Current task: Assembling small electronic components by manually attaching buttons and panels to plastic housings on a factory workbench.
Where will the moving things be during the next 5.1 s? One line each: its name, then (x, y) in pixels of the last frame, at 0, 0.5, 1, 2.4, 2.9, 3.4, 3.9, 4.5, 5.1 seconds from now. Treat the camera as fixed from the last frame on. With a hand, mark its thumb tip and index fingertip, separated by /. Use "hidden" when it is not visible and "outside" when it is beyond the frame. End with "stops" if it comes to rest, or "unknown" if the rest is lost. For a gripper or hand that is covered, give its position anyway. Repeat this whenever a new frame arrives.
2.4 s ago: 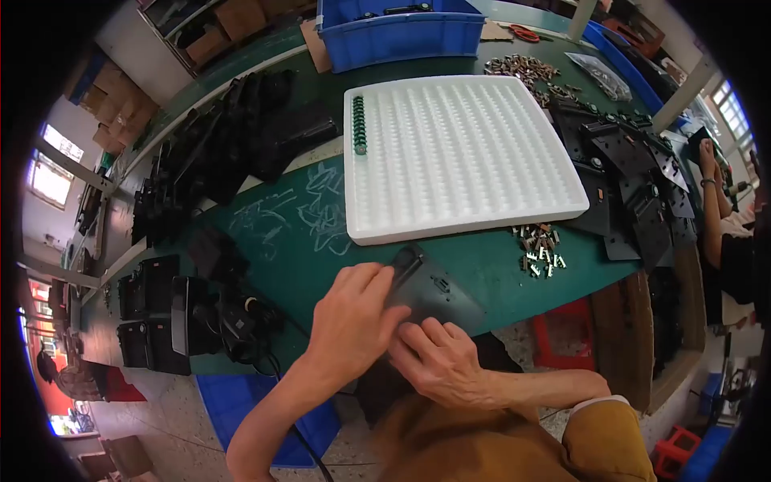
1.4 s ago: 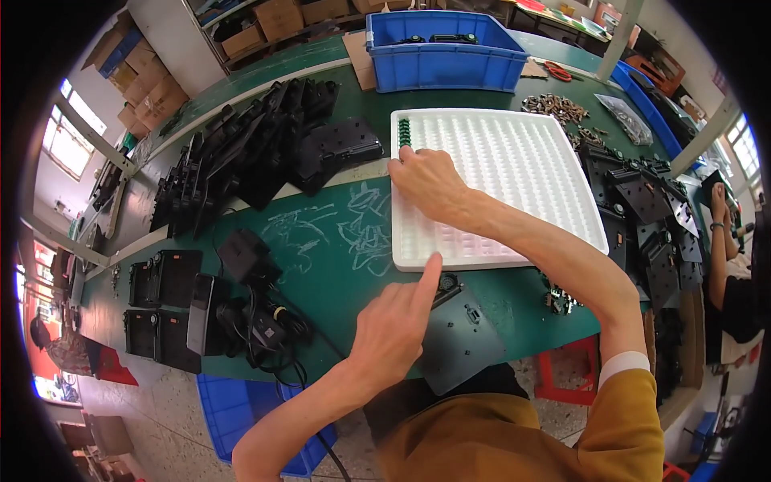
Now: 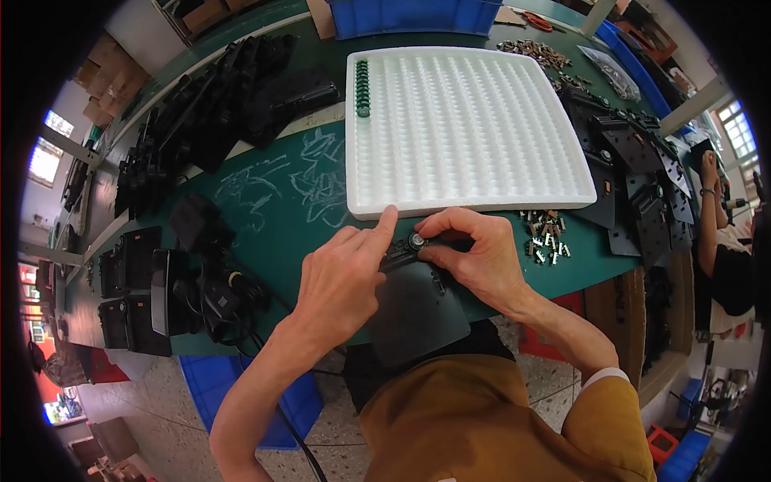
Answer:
right hand: (427, 254)/(423, 233) (430, 255)/(423, 236) (430, 247)/(421, 233) (421, 254)/(413, 234) (425, 252)/(418, 231) (526, 248)/(526, 226) (531, 268)/(529, 244) (510, 275)/(507, 255) (472, 289)/(458, 270)

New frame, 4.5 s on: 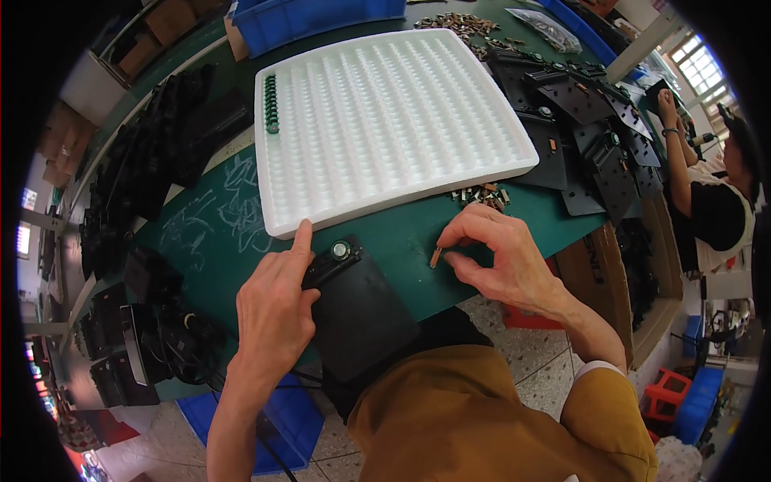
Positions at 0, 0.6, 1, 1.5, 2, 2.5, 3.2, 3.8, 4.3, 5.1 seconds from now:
small copper metal clip: (435, 257) (421, 260) (413, 262) (417, 263) (415, 264) (412, 267) (389, 278) stops
right hand: (456, 262)/(446, 243) (418, 285)/(397, 269) (423, 266)/(408, 255) (424, 251)/(407, 257) (421, 270)/(412, 261) (417, 268)/(404, 263) (399, 288)/(398, 278) (391, 293)/(400, 288) (392, 291)/(401, 286) (404, 289)/(406, 278)

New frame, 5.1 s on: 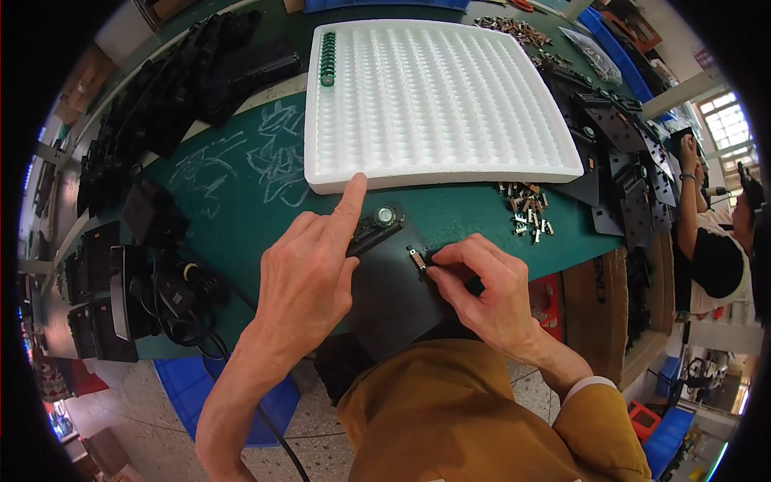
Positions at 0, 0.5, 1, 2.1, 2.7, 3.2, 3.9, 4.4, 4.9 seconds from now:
black plastic housing plate: (393, 289) (385, 291) (398, 289) (71, 255) (103, 253) stops
black plastic housing plate: (254, 76) (254, 76) (254, 76) (254, 76) (254, 76) (254, 76) (254, 76) (248, 74) (245, 59)
round green button: (384, 216) (373, 223) (372, 207) hidden (72, 250) (81, 244) stops
small copper metal clip: (417, 259) (407, 270) (424, 261) (55, 237) (88, 237) (100, 235) stops
left hand: (343, 264)/(358, 175) (330, 275)/(350, 183) (334, 271)/(329, 175) (60, 277)/(53, 273) (88, 269)/(81, 267) (96, 272)/(85, 261) (180, 269)/(166, 218) (328, 302)/(339, 249) (333, 302)/(339, 250)
right hand: (437, 271)/(442, 260) (455, 304)/(454, 273) (468, 313)/(447, 261) (438, 276)/(424, 258) (438, 276)/(429, 260) (440, 280)/(428, 263) (408, 232)/(384, 221) (295, 76)/(283, 68) (287, 67)/(271, 52)

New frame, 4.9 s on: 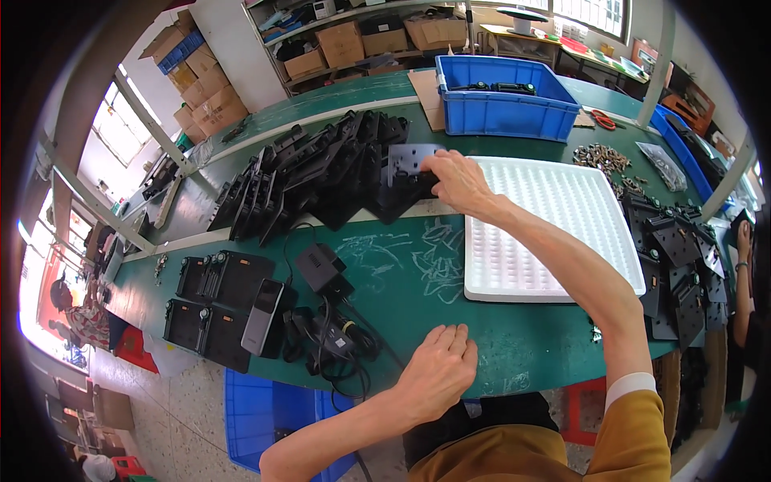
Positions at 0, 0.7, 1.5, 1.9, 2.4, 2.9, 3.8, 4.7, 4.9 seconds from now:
black plastic housing plate: (410, 172) (533, 300) (522, 374) (514, 377) (513, 367) (516, 365) (513, 362) (506, 375) (505, 375)
left hand: (451, 379)/(468, 341) (505, 339)/(499, 301) (512, 341)/(515, 321) (502, 349)/(504, 339) (511, 339)/(510, 328) (512, 339)/(513, 324) (510, 337)/(508, 325) (494, 351)/(508, 322) (491, 351)/(505, 322)
right hand: (440, 188)/(429, 171) (502, 370)/(512, 330) (561, 367)/(555, 347) (552, 367)/(548, 339) (554, 357)/(550, 332) (560, 358)/(554, 337) (545, 238)/(533, 222) (510, 215)/(502, 207) (481, 212)/(475, 207)

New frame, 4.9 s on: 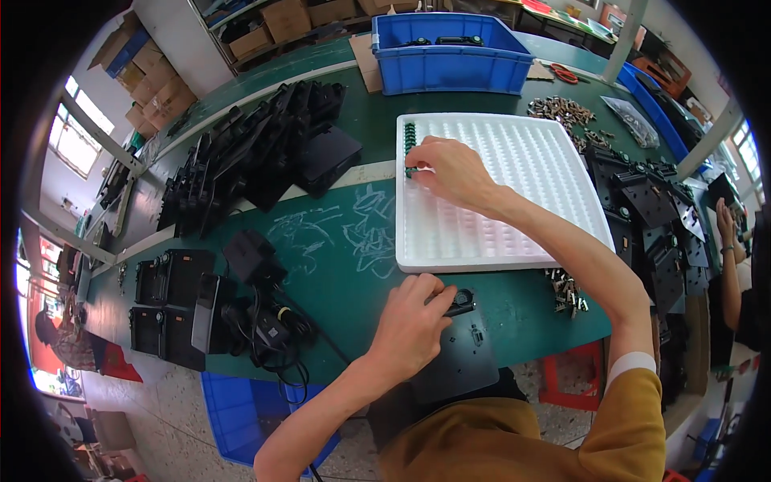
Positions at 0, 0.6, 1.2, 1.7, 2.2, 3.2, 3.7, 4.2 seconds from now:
round green button: (411, 171) (440, 223) (477, 296) (466, 292) stops
left hand: (441, 324)/(453, 292) (439, 320)/(450, 253) (439, 321)/(451, 253) unknown
right hand: (420, 172)/(414, 166) (412, 161)/(412, 154) (485, 304)/(489, 294) (471, 304)/(470, 285) (469, 307)/(468, 286) (564, 317)/(563, 301) (545, 320)/(542, 311) (510, 336)/(501, 324)

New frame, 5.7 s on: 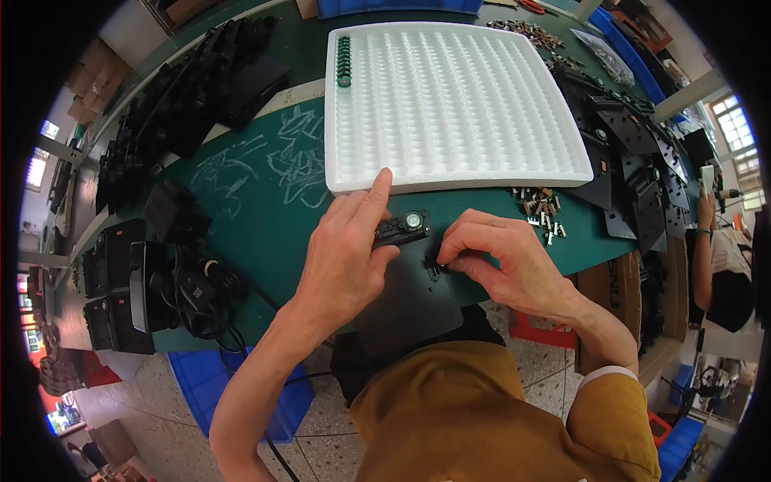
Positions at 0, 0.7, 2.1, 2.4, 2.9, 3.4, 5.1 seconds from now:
black plastic housing plate: (407, 286) (426, 278) (389, 297) (407, 290) stops
round green button: (413, 221) (434, 206) (398, 222) (417, 221) stops
left hand: (386, 252)/(391, 171) (415, 238)/(401, 166) (390, 247)/(377, 180) (390, 248)/(391, 171) stops
right hand: (456, 263)/(448, 259) (452, 250)/(442, 255) (443, 264)/(431, 250) (456, 268)/(443, 248) (449, 279)/(435, 262) (443, 284)/(432, 269) (449, 276)/(437, 268)

